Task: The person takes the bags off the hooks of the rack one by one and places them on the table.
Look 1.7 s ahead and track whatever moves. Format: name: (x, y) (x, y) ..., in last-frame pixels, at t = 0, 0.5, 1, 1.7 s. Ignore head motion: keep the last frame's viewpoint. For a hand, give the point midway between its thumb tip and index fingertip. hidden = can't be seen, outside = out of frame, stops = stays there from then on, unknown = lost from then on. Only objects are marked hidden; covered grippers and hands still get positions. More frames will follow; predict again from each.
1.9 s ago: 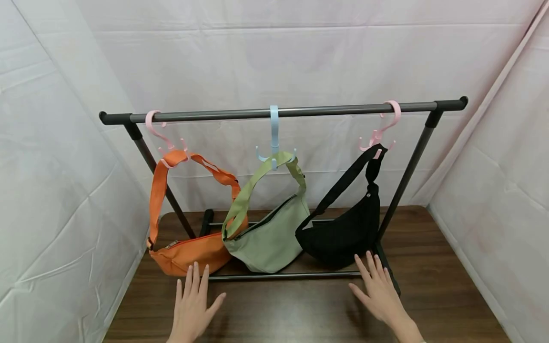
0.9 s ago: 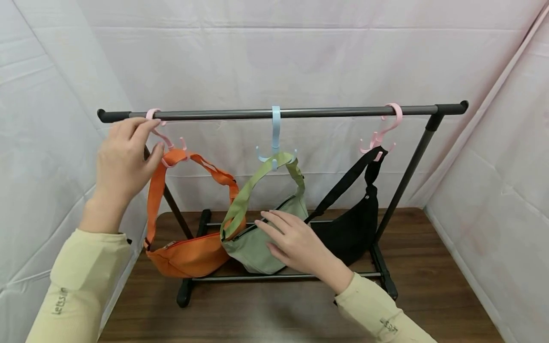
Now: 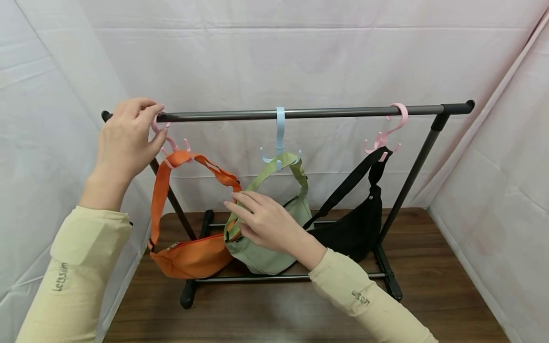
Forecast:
right hand: (230, 211) (226, 207) (220, 199) (212, 173)

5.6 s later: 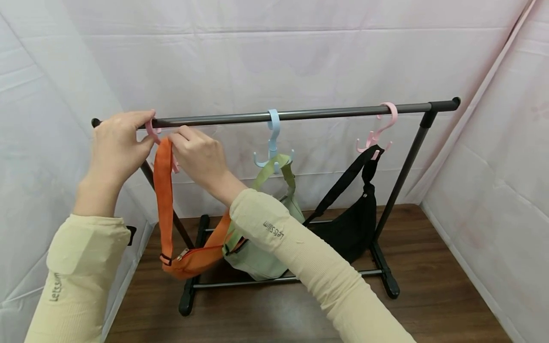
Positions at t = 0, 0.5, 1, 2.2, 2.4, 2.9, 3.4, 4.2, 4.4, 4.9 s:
orange shoulder bag: (196, 260) (198, 266) (200, 272) (201, 276) (202, 277) (201, 279) (199, 282) (195, 288) (194, 289) (191, 290)
left hand: (155, 125) (153, 127) (145, 181) (183, 272) (185, 274) (177, 279) (169, 282) (164, 285) (161, 287) (153, 289)
right hand: (172, 140) (174, 150) (176, 155) (179, 153) (180, 155) (186, 153) (190, 151) (195, 153) (199, 156) (206, 168)

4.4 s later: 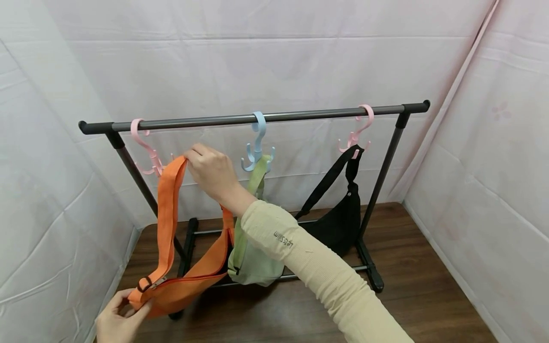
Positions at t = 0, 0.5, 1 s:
left hand: (150, 288) (141, 290) (134, 291)
right hand: (187, 157) (195, 169) (191, 185)

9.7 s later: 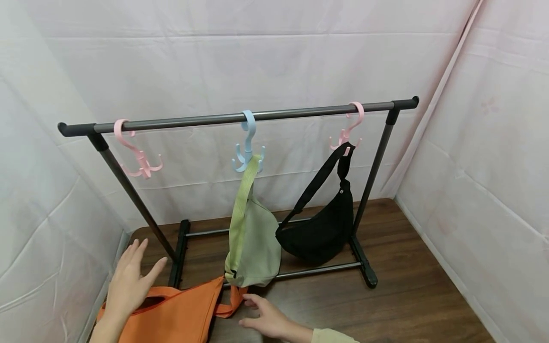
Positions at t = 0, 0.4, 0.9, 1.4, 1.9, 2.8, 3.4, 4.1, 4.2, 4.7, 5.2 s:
left hand: (157, 244) (186, 224) (211, 194) (228, 155) (242, 128) (250, 124) stops
right hand: (238, 300) (259, 271) (264, 257) (268, 250) (270, 247) (269, 250) (263, 218) (259, 165) (260, 163) (255, 159) (254, 164)

